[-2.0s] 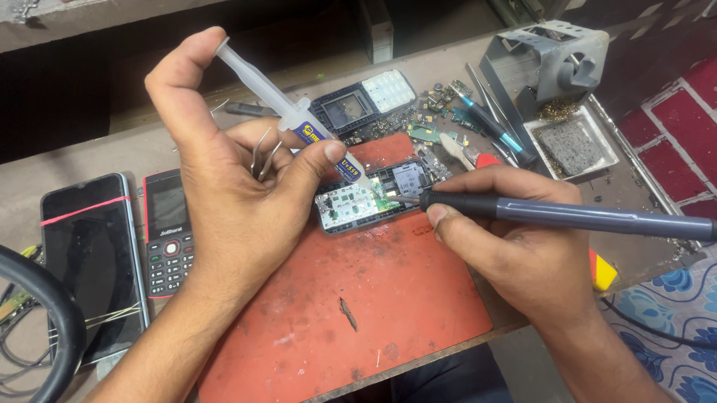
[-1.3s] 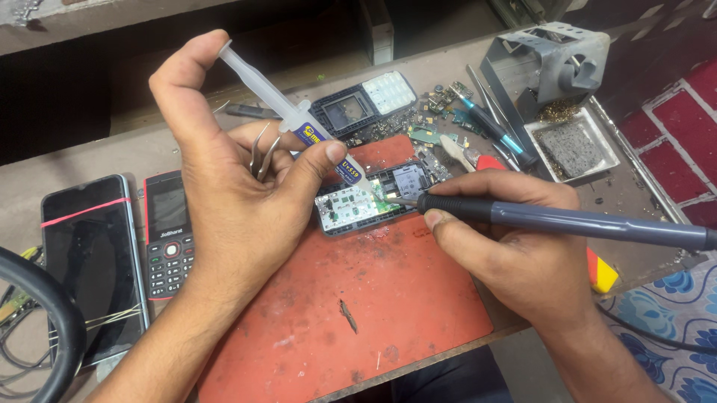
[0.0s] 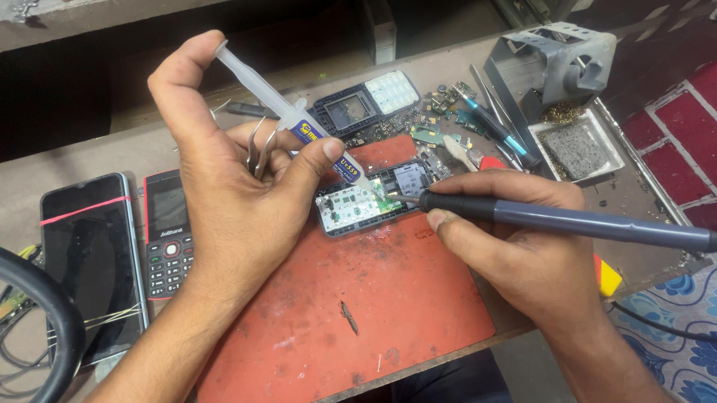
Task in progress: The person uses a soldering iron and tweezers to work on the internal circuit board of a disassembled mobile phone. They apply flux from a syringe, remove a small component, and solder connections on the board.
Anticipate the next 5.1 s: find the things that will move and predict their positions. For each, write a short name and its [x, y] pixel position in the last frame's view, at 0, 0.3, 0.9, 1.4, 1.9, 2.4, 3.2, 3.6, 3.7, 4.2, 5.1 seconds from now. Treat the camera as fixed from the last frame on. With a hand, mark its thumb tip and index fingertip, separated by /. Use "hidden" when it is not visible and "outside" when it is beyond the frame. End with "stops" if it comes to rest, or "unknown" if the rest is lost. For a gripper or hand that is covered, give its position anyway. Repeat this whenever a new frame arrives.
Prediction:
left hand: [325, 142]/[219, 48] [325, 139]/[216, 45] [323, 136]/[212, 42] [322, 140]/[212, 48] [320, 139]/[209, 49] [320, 136]/[207, 46] [321, 135]/[208, 48] [318, 136]/[207, 49] [317, 137]/[206, 50] [317, 136]/[205, 51] [315, 134]/[199, 44]

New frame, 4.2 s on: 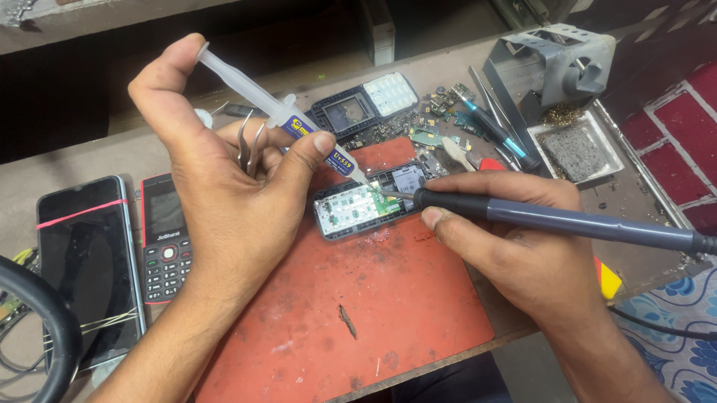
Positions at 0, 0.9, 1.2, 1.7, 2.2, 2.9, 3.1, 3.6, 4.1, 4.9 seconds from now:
blue-grey soldering iron: [544, 218] [547, 218] [548, 218] [545, 216] [565, 229] [442, 203] [394, 215] [450, 215] [431, 171] [573, 153]
flux paste syringe: [287, 118] [283, 116] [282, 116] [279, 116] [273, 113] [171, 82] [137, 72] [136, 77] [159, 81] [256, 98]
curved metal tweezers: [249, 148] [243, 146] [242, 146] [238, 146] [230, 144] [141, 134] [83, 119] [84, 124] [106, 125] [212, 140]
opened phone body with exposed circuit board: [372, 200] [372, 200] [372, 200] [372, 200] [372, 200] [372, 201] [362, 207] [374, 193] [379, 182] [380, 201]
left hand: [314, 137]/[201, 52] [312, 134]/[194, 44] [311, 136]/[195, 48] [309, 136]/[187, 48] [308, 128]/[177, 49] [202, 98]/[34, 28] [168, 93]/[4, 34] [168, 91]/[4, 36] [191, 97]/[29, 31] [294, 121]/[132, 33]
right hand: [435, 216]/[433, 187] [437, 217]/[435, 190] [438, 218]/[435, 189] [434, 214]/[434, 185] [456, 203]/[452, 164] [377, 238]/[387, 170] [343, 265]/[338, 185] [406, 255]/[369, 192] [371, 250]/[417, 123] [507, 136]/[465, 102]

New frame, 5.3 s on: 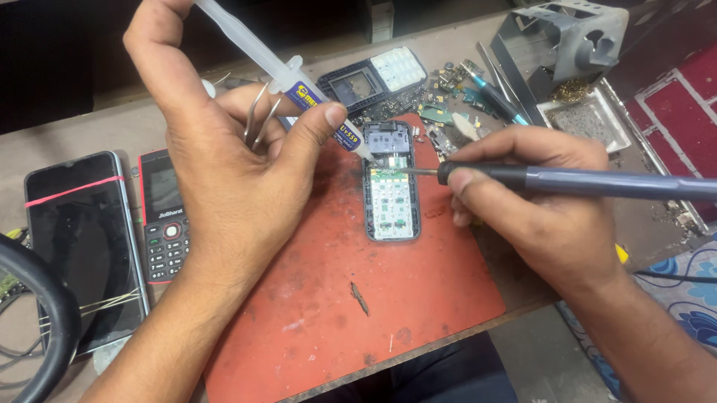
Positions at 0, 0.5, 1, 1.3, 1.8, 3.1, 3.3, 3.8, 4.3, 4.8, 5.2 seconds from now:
blue-grey soldering iron: [566, 181] [559, 176] [549, 185] [548, 186] [547, 188] [548, 189] [548, 189] [551, 188] stops
flux paste syringe: [294, 83] [298, 86] [281, 78] [276, 78] stops
curved metal tweezers: [259, 119] [264, 121] [245, 115] [242, 113] [238, 112] stops
left hand: [322, 109]/[181, 11] [322, 114]/[183, 15] [316, 103]/[167, 12] [308, 103]/[162, 12] [304, 104]/[159, 16] [306, 104]/[161, 17] [306, 105]/[159, 17] [303, 105]/[159, 21] [301, 105]/[159, 21] [300, 107]/[157, 20] [301, 107]/[153, 16]
right hand: [462, 177]/[455, 163] [450, 176]/[448, 159] [440, 182]/[440, 169] [440, 182]/[440, 168] [439, 185]/[440, 168] [442, 187]/[441, 169] stops

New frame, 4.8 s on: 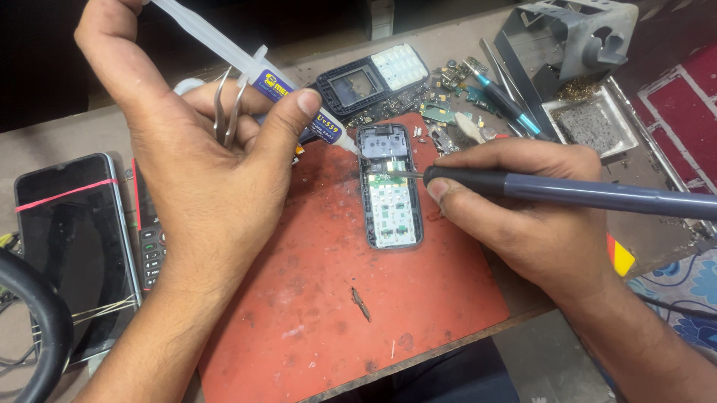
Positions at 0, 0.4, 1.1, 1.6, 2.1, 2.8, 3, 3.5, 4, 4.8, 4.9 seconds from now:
blue-grey soldering iron: [553, 190] [556, 191] [554, 192] [553, 192] [564, 187] [567, 196] stops
flux paste syringe: [262, 74] [262, 75] [265, 77] [267, 78] [268, 75] [317, 153] [314, 128] stops
curved metal tweezers: [225, 111] [226, 112] [231, 114] [234, 115] [238, 115] [278, 145] [266, 53] [347, 68] [294, 113] [321, 107] [312, 91]
left hand: [294, 106]/[143, 14] [295, 105]/[138, 9] [299, 107]/[149, 13] [301, 111]/[154, 15] [299, 105]/outside [325, 134]/[276, 57] [304, 105]/[296, 35] [321, 95]/[334, 70] [316, 117]/[302, 108] [295, 95]/[302, 104] [290, 98]/[298, 94]
right hand: [445, 187]/[443, 168] [445, 190]/[443, 172] [443, 189]/[441, 173] [442, 188]/[441, 172] [453, 180]/[449, 163] [456, 182]/[452, 161] [459, 181]/[455, 158] [463, 175]/[461, 151] [465, 171]/[463, 149] [464, 179]/[456, 156] [464, 176]/[455, 153]

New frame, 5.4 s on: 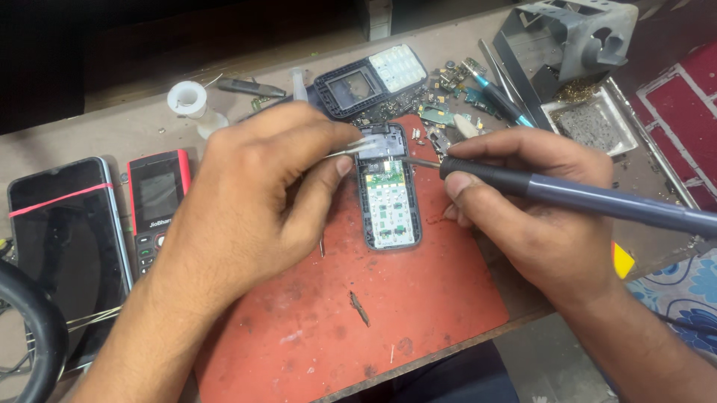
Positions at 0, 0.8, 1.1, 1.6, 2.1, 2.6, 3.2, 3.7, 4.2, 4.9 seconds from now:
blue-grey soldering iron: [571, 197] [560, 200] [561, 201] [557, 203] stops
curved metal tweezers: [345, 150] [335, 195] [328, 194] hidden hidden hidden hidden hidden hidden hidden
left hand: [341, 158]/[353, 131] [355, 182]/[358, 154] [348, 183]/[353, 169] [361, 201]/[358, 200] [361, 199]/[356, 201] [361, 201]/[356, 201] [360, 201]/[354, 202] [361, 201]/[356, 203] [359, 196]/[361, 192] [360, 196]/[365, 191]
right hand: [458, 180]/[455, 154] [451, 186]/[450, 159] [454, 185]/[452, 158] [448, 193]/[449, 168] [447, 193]/[447, 173] stops

